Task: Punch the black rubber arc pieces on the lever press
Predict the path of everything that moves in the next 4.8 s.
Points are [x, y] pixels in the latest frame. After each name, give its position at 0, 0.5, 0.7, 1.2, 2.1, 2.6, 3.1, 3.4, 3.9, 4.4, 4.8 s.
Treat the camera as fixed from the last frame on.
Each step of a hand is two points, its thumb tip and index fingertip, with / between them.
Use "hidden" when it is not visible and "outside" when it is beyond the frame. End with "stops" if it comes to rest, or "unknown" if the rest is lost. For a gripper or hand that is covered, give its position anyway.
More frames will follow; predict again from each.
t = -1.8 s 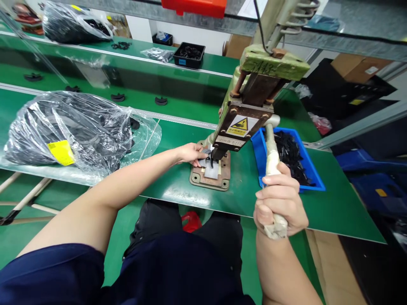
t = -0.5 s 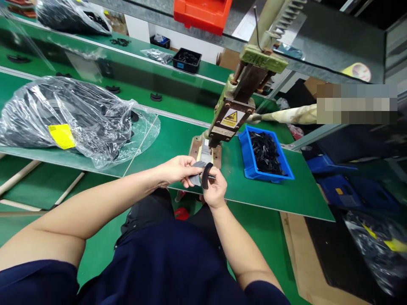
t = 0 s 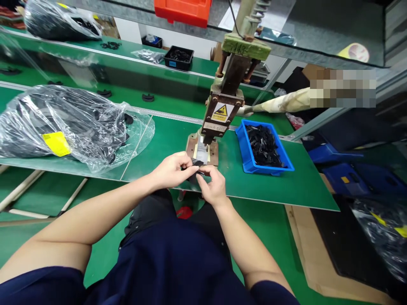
black rubber arc assembly: [198, 172] [202, 169] [201, 162] [182, 108] [186, 105] stops
thin black strip: hidden hidden hidden hidden hidden hidden [261, 147] [269, 144] [213, 172] [207, 177] [206, 176]
left hand: [198, 168]/[188, 174] [201, 169]/[188, 172] [199, 170]/[192, 169] [181, 112]/[179, 116] [185, 147]/[181, 149] [185, 148]/[181, 150] [185, 149]/[181, 150] [183, 146]/[179, 147] [213, 179]/[215, 172] [205, 182]/[208, 176] [200, 182]/[204, 177]
right hand: [198, 176]/[199, 172] [200, 179]/[199, 176] [200, 179]/[200, 175] [222, 178]/[221, 172] [252, 154]/[256, 152] [251, 156]/[254, 152] [260, 147]/[263, 145] [273, 145]/[272, 142] [219, 174]/[220, 168] [213, 181]/[213, 175] [212, 180]/[211, 175]

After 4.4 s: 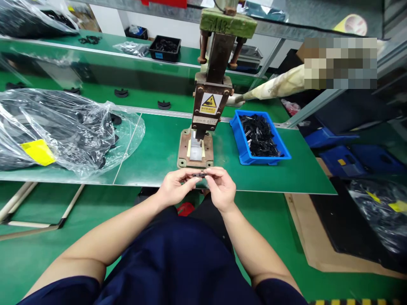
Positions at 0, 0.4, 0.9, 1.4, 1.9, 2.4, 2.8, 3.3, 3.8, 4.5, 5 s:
tape-wrapped press lever: [293, 81] [293, 81] [296, 77] [243, 132] [240, 133] [239, 131] [240, 133] [242, 134] [242, 134] [244, 133] [240, 132]
thin black strip: [201, 174] [200, 174] [194, 144] stops
black rubber arc piece: hidden hidden hidden hidden hidden [114, 113] [145, 141] [156, 155] [184, 139] [195, 142] [193, 140]
left hand: [199, 180]/[202, 173] [194, 180]/[198, 175] [188, 144]/[192, 144] [192, 145]/[196, 146] [130, 121]/[125, 118] [124, 122]/[117, 119] [140, 147]/[142, 146] [153, 159]/[150, 155] [189, 142]/[182, 142] [200, 144]/[195, 143] [166, 144]/[166, 145]
right hand: [207, 178]/[207, 172] [206, 177]/[205, 171] [321, 66]/[323, 31] [238, 161]/[243, 170] [230, 165]/[237, 173] [231, 164]/[236, 173] [230, 164]/[235, 172] [229, 167]/[235, 173] [230, 167]/[234, 173] [230, 167]/[234, 174] [229, 164]/[235, 172]

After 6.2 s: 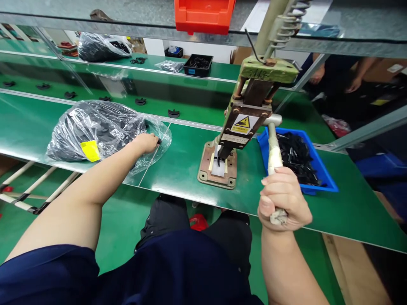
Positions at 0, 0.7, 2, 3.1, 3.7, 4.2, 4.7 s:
tape-wrapped press lever: [275, 161] [274, 159] [272, 159] [271, 159] [270, 157] [270, 156] [338, 108]
black rubber arc piece: [158, 141] [173, 148] [209, 157] [209, 156] [210, 155] [210, 155] [201, 161]
left hand: [158, 146]/[156, 142] [178, 154]/[169, 151] [217, 158]/[208, 157] [217, 156]/[212, 156] [216, 157]/[211, 157] [215, 158]/[213, 158] [212, 158]/[206, 161]
right hand: [260, 194]/[265, 203] [261, 194]/[266, 203] [262, 195]/[264, 202] [261, 194]/[265, 203] [266, 198]/[266, 205] [265, 197]/[265, 204] [343, 128]/outside

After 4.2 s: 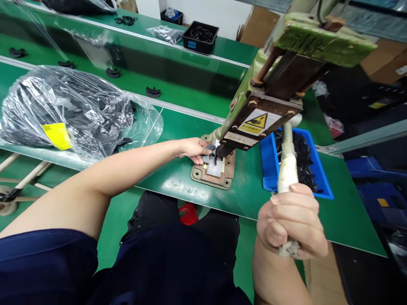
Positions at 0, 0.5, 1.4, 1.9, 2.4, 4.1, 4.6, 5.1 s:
tape-wrapped press lever: [288, 169] outside outside stops
thin black strip: [216, 157] [212, 160] [214, 201] hidden hidden hidden hidden hidden
black rubber arc piece: [216, 156] [210, 159] [206, 204] [207, 205] [197, 167] [192, 101] stops
black rubber arc piece: [208, 152] [197, 161] [188, 212] [199, 224] [193, 171] [192, 102] stops
thin black strip: hidden hidden hidden hidden hidden hidden [300, 162] [221, 160]
left hand: [213, 154]/[211, 154] [210, 156]/[202, 158] [209, 200]/[198, 195] [212, 200]/[192, 202] [197, 159]/[188, 165] [205, 153]/[201, 152] stops

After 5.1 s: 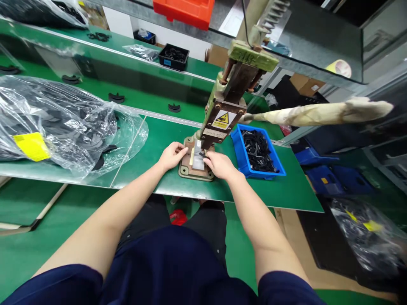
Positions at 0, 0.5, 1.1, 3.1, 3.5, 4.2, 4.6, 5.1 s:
thin black strip: [203, 155] [204, 153] [204, 153] hidden [220, 160] [197, 181] [197, 181] [199, 153]
left hand: [187, 149]/[185, 150] [188, 148]/[185, 150] [187, 149]/[185, 150] [187, 150]/[184, 151] [186, 150]/[184, 148] [194, 187]/[198, 177] [193, 184]/[195, 181] [194, 153]/[199, 153]

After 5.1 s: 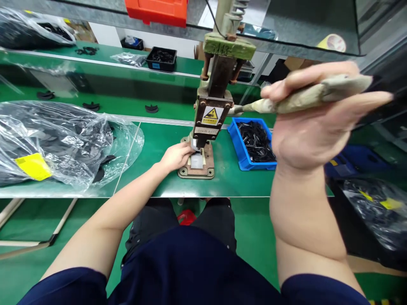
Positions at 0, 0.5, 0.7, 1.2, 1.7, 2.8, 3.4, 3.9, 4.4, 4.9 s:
tape-wrapped press lever: [299, 97] [242, 144] [244, 145] [242, 142] [242, 142] [241, 144] [242, 144] [241, 144] [238, 141] [241, 143]
black rubber arc piece: hidden hidden hidden [103, 157] [113, 154] [192, 151] stops
left hand: [190, 153]/[196, 152] [191, 153]/[197, 153] [180, 153]/[184, 149] [101, 164]/[105, 152] [116, 150]/[117, 147] [197, 149]/[190, 151] [198, 151]/[194, 152] [199, 152]/[196, 151] [192, 152]/[190, 154] [111, 164]/[114, 155]
right hand: [377, 92]/[306, 72] [234, 179]/[238, 184] [233, 178]/[236, 182] [233, 176]/[237, 180] [234, 175]/[236, 180] [234, 177]/[237, 182] [235, 176]/[236, 181] [234, 177]/[237, 181] [235, 177]/[238, 181] [234, 175]/[237, 178]

